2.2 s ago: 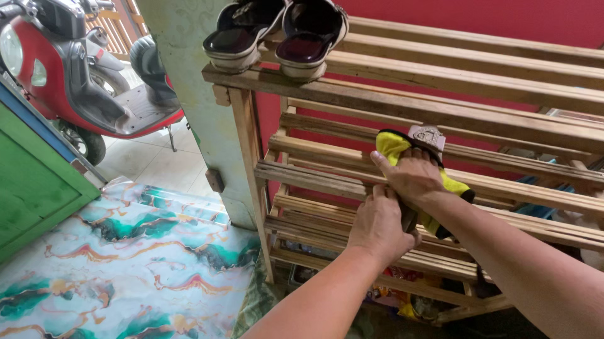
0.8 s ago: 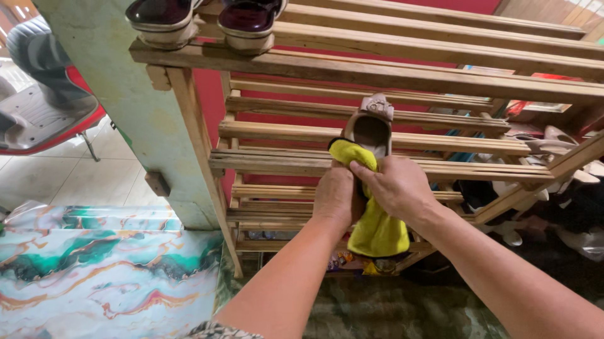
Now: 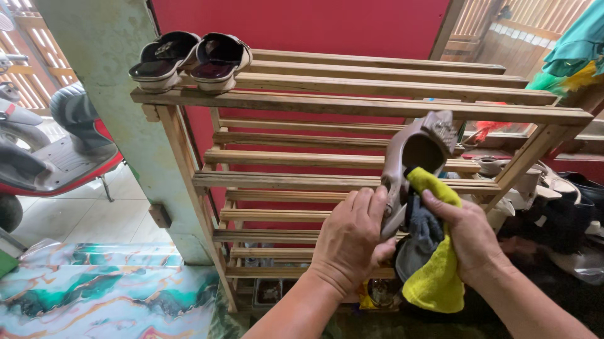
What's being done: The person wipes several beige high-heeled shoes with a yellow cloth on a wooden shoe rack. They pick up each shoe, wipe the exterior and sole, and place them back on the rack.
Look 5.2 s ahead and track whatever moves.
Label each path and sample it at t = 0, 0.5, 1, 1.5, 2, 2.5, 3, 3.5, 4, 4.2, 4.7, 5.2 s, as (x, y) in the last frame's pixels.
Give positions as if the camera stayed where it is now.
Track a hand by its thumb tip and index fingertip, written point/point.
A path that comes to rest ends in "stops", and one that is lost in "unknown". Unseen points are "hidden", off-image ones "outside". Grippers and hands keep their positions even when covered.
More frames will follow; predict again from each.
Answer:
beige high-heeled shoe: (415, 160) (335, 59) (267, 54) (271, 59) (270, 59) (270, 58) (264, 57) (257, 57) (268, 60) stops
yellow and grey cloth: (430, 247) (395, 137) (378, 145) (373, 138) (375, 146) (382, 146) (401, 163) (462, 286) (509, 293) (516, 307) (580, 277) (581, 203)
left hand: (394, 247)/(383, 189) (338, 136)/(305, 90) (280, 61)/(248, 51) (285, 88)/(241, 44) (283, 88)/(240, 45) (284, 89)/(237, 45) (279, 89)/(241, 48) (270, 89)/(235, 58) (305, 131)/(286, 101) (499, 263)/(502, 247) (570, 270)/(574, 262) (570, 201)/(557, 190)
right hand: (428, 194)/(417, 195) (376, 97)/(380, 92) (370, 99)/(377, 91) (372, 97)/(378, 92) (372, 99)/(378, 94) (372, 101)/(379, 93) (374, 113)/(376, 94) (482, 245)/(474, 257) (553, 266)/(525, 270) (533, 279)/(518, 275) (584, 279)/(576, 273) (567, 179)/(573, 180)

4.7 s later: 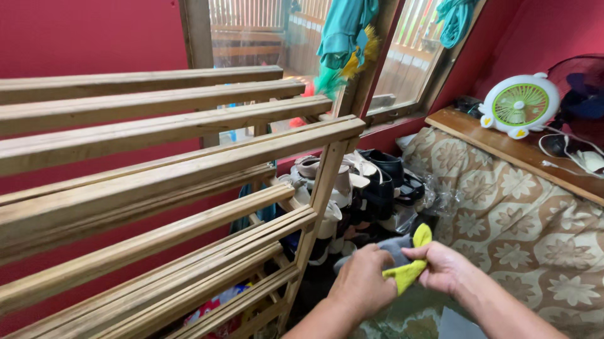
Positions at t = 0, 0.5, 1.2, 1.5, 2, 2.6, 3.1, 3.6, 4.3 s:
beige high-heeled shoe: (338, 177) (338, 177) (350, 170) (356, 167) (374, 185) (393, 261) (296, 271) (134, 300) (90, 329)
yellow and grey cloth: (401, 262) (383, 183) (371, 191) (381, 202) (412, 281) (520, 281) (322, 283) (132, 263) (142, 233)
left hand: (391, 280)/(392, 265) (374, 190)/(363, 179) (359, 162)/(344, 154) (374, 166)/(360, 180) (391, 204)/(380, 223) (389, 292)/(382, 304) outside/(291, 338) (97, 337)/(121, 338) outside
right hand: (404, 250)/(398, 246) (368, 160)/(372, 157) (337, 161)/(335, 159) (365, 176)/(369, 161) (390, 238)/(401, 213) (562, 217)/(518, 224) (267, 317)/(272, 281) (5, 308)/(100, 282) (43, 272)/(107, 275)

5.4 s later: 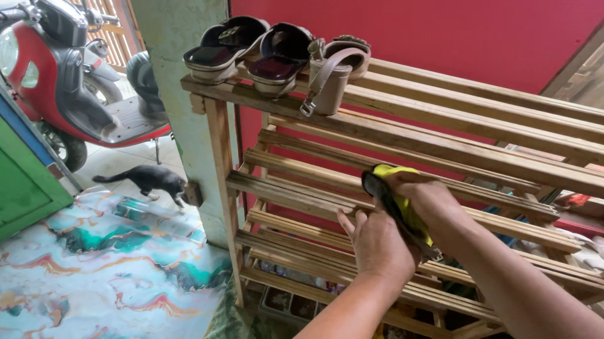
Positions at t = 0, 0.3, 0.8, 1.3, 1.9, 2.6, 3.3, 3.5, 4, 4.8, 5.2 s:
beige high-heeled shoe: (401, 221) (415, 234) (415, 233) (404, 199) (398, 217) (398, 187) (391, 205) (391, 204) (405, 197) (428, 252) (456, 303)
yellow and grey cloth: (394, 193) (417, 193) (414, 192) (454, 210) (404, 194) (422, 218) (421, 229) (412, 229) (521, 244) outside outside
left hand: (418, 235)/(392, 216) (411, 248)/(398, 239) (411, 251)/(391, 247) (412, 231)/(391, 230) (412, 271)/(393, 236) (397, 263)/(388, 222) (393, 266)/(383, 221) (391, 258)/(386, 223) (401, 247)/(386, 220) (419, 309)/(401, 270) outside/(421, 321)
right hand: (397, 185)/(385, 182) (385, 190)/(391, 181) (379, 194)/(383, 185) (475, 169)/(462, 167) (412, 199)/(427, 196) (416, 201)/(418, 213) (418, 164)/(427, 162) (404, 196)/(414, 167) (591, 238)/(564, 213) outside outside

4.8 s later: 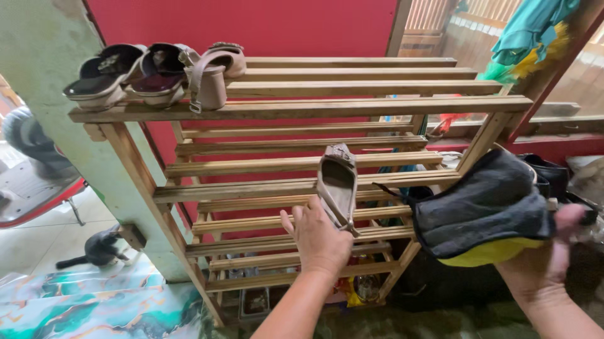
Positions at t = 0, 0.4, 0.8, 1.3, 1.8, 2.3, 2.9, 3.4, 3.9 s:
beige high-heeled shoe: (337, 186) (359, 209) (410, 233) (362, 201) (343, 174) (324, 170) (341, 193) (330, 207) (327, 169)
yellow and grey cloth: (481, 212) (471, 261) (451, 182) (402, 189) (385, 173) (369, 186) (395, 158) (364, 170) (463, 164)
left hand: (344, 230)/(324, 208) (360, 258)/(342, 232) (410, 281)/(383, 253) (362, 252)/(350, 214) (342, 226)/(333, 194) (333, 222)/(315, 191) (330, 224)/(328, 200) (319, 213)/(315, 196) (317, 214)/(310, 192)
right hand: (554, 210)/(499, 193) (497, 231)/(475, 227) (429, 175)/(410, 190) (358, 158)/(343, 194) (341, 163)/(341, 197) (330, 174)/(326, 207) (351, 141)/(350, 178) (338, 168)/(347, 209) (483, 121)/(460, 123)

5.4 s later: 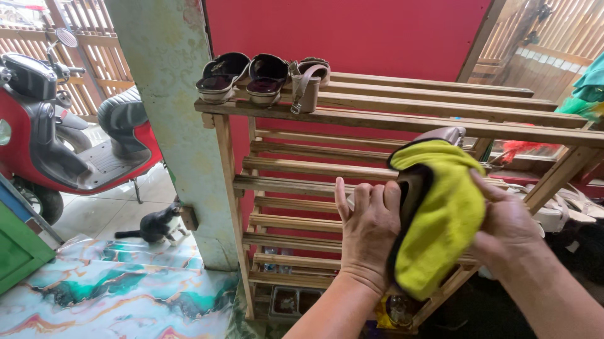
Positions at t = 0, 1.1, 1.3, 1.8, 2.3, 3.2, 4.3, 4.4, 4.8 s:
beige high-heeled shoe: (413, 179) (434, 176) (440, 186) (413, 182) (391, 176) (430, 165) (431, 187) (433, 180) (432, 185)
yellow and grey cloth: (436, 215) (447, 223) (459, 208) (452, 215) (452, 201) (452, 206) (466, 180) (462, 183) (466, 179)
left hand: (388, 212)/(389, 188) (407, 234)/(408, 200) (421, 248)/(419, 209) (398, 211)/(380, 213) (394, 175)/(388, 192) (432, 210)/(425, 205) (429, 211)/(430, 204) (438, 204)/(434, 198) (435, 211)/(429, 204)
right hand: (477, 176)/(457, 169) (433, 198)/(420, 205) (445, 188)/(432, 196) (435, 199)/(439, 198) (483, 185)/(460, 178) (467, 149)/(454, 150) (462, 153)/(449, 154) (470, 151)/(461, 147) (460, 151)/(444, 154)

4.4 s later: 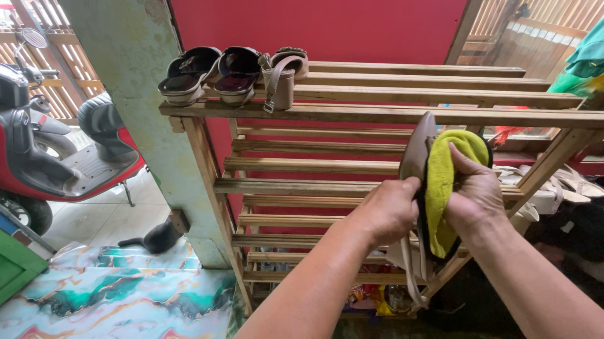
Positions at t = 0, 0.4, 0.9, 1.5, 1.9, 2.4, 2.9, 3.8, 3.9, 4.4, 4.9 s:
beige high-heeled shoe: (417, 179) (417, 184) (404, 203) (408, 202) (405, 206) (414, 207) (422, 210) (416, 215) (413, 218) (398, 214) (366, 194)
yellow and grey cloth: (449, 179) (454, 174) (417, 153) (426, 224) (427, 240) (432, 227) (440, 246) (460, 190) (460, 195) (436, 214) (411, 211)
left hand: (423, 205)/(420, 197) (420, 212)/(415, 204) (407, 188)/(409, 194) (405, 196)/(407, 199) (398, 193)/(400, 192) (409, 194)/(418, 197) (418, 212)/(418, 230) (422, 220)/(410, 220) (417, 220)/(403, 222) (390, 200)/(398, 220) (360, 182)/(385, 200)
right hand: (456, 144)/(448, 140) (446, 145)/(430, 148) (420, 169)/(408, 165) (427, 205)/(432, 186) (427, 222)/(418, 214) (429, 213)/(425, 201) (433, 223)/(428, 215) (424, 195)/(434, 188) (419, 203)/(425, 201) (456, 194)/(418, 203) (414, 199)/(393, 222)

